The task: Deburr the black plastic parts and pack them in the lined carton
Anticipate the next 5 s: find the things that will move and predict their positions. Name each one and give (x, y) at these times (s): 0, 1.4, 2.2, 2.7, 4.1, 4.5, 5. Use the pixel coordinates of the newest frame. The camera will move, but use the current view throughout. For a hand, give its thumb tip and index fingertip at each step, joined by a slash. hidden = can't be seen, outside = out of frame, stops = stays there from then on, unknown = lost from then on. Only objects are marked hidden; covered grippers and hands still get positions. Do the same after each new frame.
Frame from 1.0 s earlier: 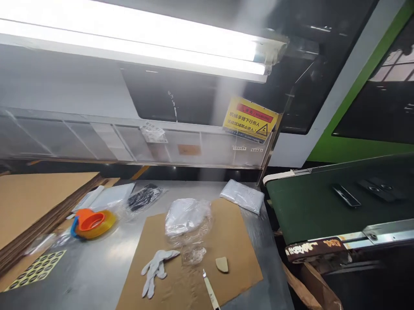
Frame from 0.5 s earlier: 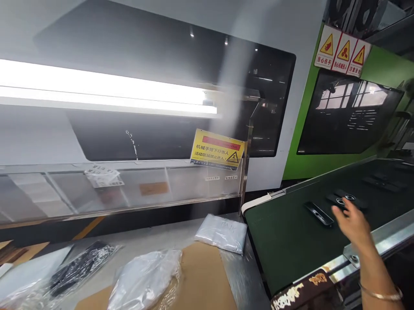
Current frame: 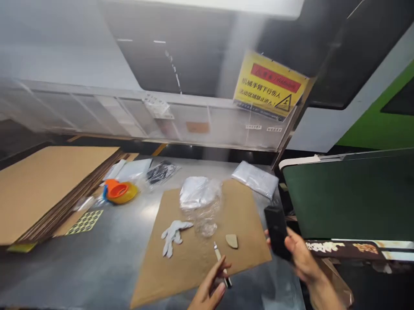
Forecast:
black plastic shell part: (278, 231) outside (159, 308) outside outside outside outside
beige wedge-shaped sanding pad: (232, 241) outside outside (168, 305) outside (181, 285) (233, 244)
left hand: (222, 282)/(227, 255) outside (158, 269)/(170, 282) (158, 289)/(185, 287) (148, 282)/(152, 283) (159, 296)/(176, 293) (173, 306)/(178, 287)
right hand: (287, 232)/(275, 228) outside outside outside/(148, 305) outside (178, 295)/(171, 281) (226, 241)/(230, 237)

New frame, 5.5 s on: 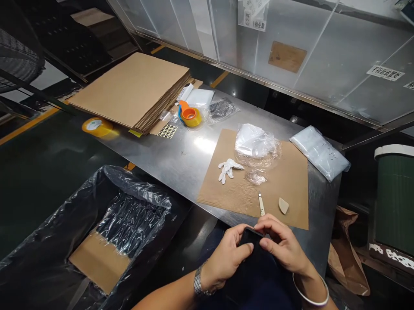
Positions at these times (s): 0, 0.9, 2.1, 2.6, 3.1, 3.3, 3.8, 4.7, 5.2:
black plastic shell part: (251, 254) (241, 261) (215, 204) (212, 204) (212, 204) (211, 204) (213, 205) (209, 207) (201, 209)
cream utility knife: (261, 206) (261, 206) (233, 225) (222, 231) (223, 231) (223, 230) (226, 232) (224, 233) (220, 230)
left hand: (257, 246)/(260, 240) (241, 232)/(255, 235) (197, 187)/(204, 176) (192, 190)/(200, 176) (191, 191)/(200, 177) (191, 191)/(200, 177) (193, 192)/(202, 178) (187, 197)/(195, 180) (175, 206)/(185, 184)
right hand: (261, 243)/(254, 233) (263, 225)/(261, 229) (240, 245)/(235, 251) (231, 241)/(231, 262) (231, 244)/(232, 263) (230, 243)/(231, 262) (232, 244)/(234, 263) (231, 245)/(231, 262) (240, 250)/(232, 235)

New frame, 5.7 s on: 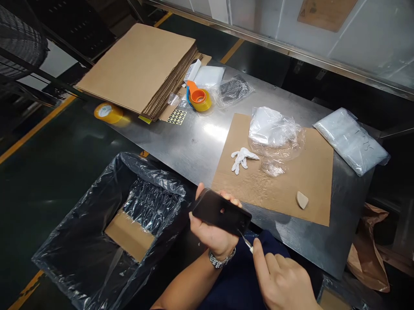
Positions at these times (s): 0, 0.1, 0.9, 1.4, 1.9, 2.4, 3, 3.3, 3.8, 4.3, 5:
black plastic shell part: (221, 212) (222, 211) (234, 209) (236, 212) (238, 214) (241, 215) (242, 217) (243, 216) (244, 213) (241, 208) (255, 227)
cream utility knife: (250, 246) (249, 246) (265, 237) (264, 245) (265, 247) (265, 248) (266, 248) (267, 247) (267, 242) (286, 243) (280, 197)
left hand: (191, 210)/(200, 183) (194, 207)/(202, 182) (219, 189)/(229, 178) (220, 190)/(230, 178) (223, 191)/(233, 179) (228, 190)/(238, 182) (230, 190)/(240, 182) (232, 190)/(241, 182) (234, 189)/(240, 180) (230, 184)/(240, 177) (255, 201)/(265, 210)
right hand: (269, 262)/(255, 240) (268, 261)/(255, 240) (281, 249)/(267, 229) (286, 260)/(269, 234) (291, 263)/(269, 236) (288, 261)/(269, 237) (272, 254)/(278, 265) (274, 251)/(274, 251) (270, 247)/(277, 260) (276, 222)/(271, 232) (247, 258)/(241, 250)

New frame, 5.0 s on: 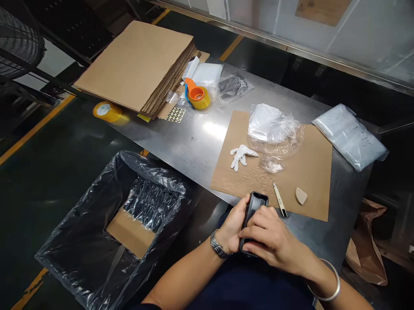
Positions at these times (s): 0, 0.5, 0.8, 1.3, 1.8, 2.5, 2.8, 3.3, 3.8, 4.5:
black plastic shell part: (254, 220) (256, 235) (260, 238) (258, 242) (254, 235) (251, 230) (249, 227) (244, 216) (242, 203) (237, 186)
left hand: (254, 196)/(263, 204) (253, 200)/(272, 212) (254, 202)/(274, 232) (254, 205)/(275, 236) (253, 202)/(272, 221) (249, 198)/(264, 200) (246, 196)/(260, 196) (238, 189)/(253, 187) (242, 183)/(253, 187) (234, 172)/(247, 179)
right hand: (245, 249)/(239, 242) (256, 223)/(248, 227) (264, 203)/(256, 199) (264, 204)/(257, 204) (277, 193)/(268, 193) (269, 197)/(268, 219) (264, 203)/(263, 209) (254, 232)/(253, 202) (255, 198)/(252, 196) (241, 211)/(241, 200)

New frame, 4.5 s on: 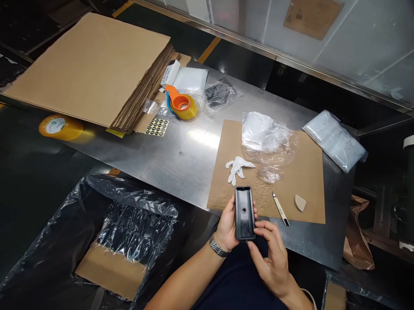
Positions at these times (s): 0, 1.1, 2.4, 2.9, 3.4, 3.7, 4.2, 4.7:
black plastic shell part: (245, 213) (250, 220) (267, 199) (272, 209) (273, 215) (271, 213) (259, 192) (261, 192)
left hand: (237, 195)/(255, 203) (241, 199)/(258, 206) (259, 211)/(263, 197) (266, 221)/(270, 206) (267, 223)/(269, 214) (260, 212)/(266, 208) (241, 195)/(241, 201) (242, 186)/(239, 195)
right hand: (254, 243)/(254, 233) (275, 235)/(275, 227) (272, 189)/(272, 184) (276, 198)/(280, 189) (275, 205)/(282, 192) (273, 200)/(276, 191) (262, 174)/(263, 173) (265, 141)/(267, 139)

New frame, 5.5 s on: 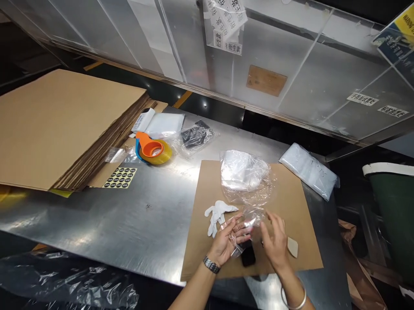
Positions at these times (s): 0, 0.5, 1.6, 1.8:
black plastic shell part: (247, 252) (247, 252) (249, 279) (247, 282)
small clear plastic bag: (245, 227) (257, 265) (234, 242) (242, 245)
left hand: (237, 219)/(242, 214) (246, 253)/(243, 250) (232, 255)/(230, 251) (235, 259)/(234, 253)
right hand: (258, 226)/(257, 216) (253, 255)/(257, 260) (256, 284)/(251, 280) (252, 287)/(252, 295)

